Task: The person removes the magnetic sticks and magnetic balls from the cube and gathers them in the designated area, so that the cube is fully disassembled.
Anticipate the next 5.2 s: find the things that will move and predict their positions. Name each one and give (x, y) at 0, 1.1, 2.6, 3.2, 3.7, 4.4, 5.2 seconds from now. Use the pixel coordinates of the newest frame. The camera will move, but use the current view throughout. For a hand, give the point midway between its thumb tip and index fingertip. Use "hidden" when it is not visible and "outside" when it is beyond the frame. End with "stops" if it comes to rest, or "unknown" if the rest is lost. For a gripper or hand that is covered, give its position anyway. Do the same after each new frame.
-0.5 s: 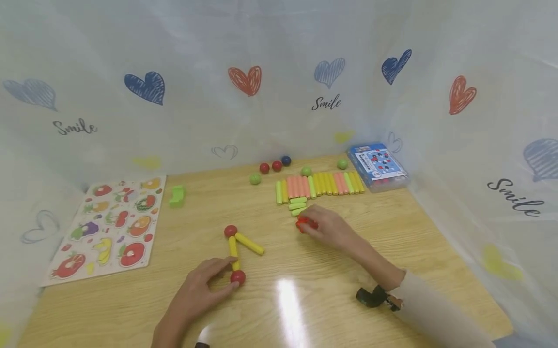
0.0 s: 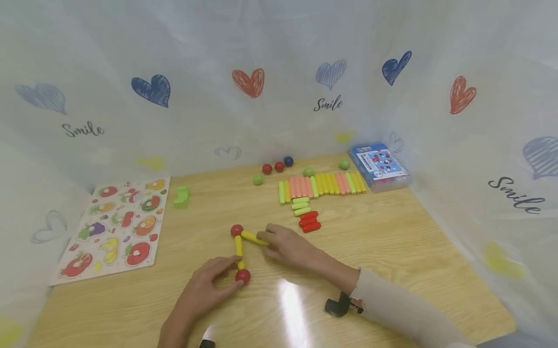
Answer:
long yellow magnetic stick: (255, 239) (364, 179) stops
red magnetic ball: (236, 231) (236, 231) (236, 231) (236, 231) (236, 231) (230, 232) (228, 239)
left hand: (236, 273) (239, 274) (239, 273) (238, 273) (234, 263) (236, 266) (223, 260)
right hand: (256, 246) (366, 182) (366, 182) (357, 187) (307, 231) (250, 284) (255, 271)

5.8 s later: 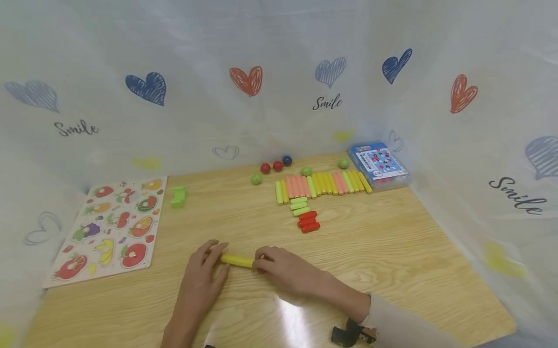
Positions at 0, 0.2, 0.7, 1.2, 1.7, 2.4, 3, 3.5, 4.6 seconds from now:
long yellow magnetic stick: (238, 261) (243, 262) (242, 258) (242, 257) (242, 256) (243, 257) (244, 261) (264, 230) (272, 193)
red magnetic ball: (259, 265) (264, 263) (294, 199) (312, 156) (304, 157) stops
red magnetic ball: (217, 256) hidden hidden hidden hidden (218, 260) (221, 260) (222, 260) (229, 252)
right hand: (254, 275) (260, 271) (289, 203) (308, 157) (302, 158) (266, 244) (251, 266) (263, 236) (246, 237)

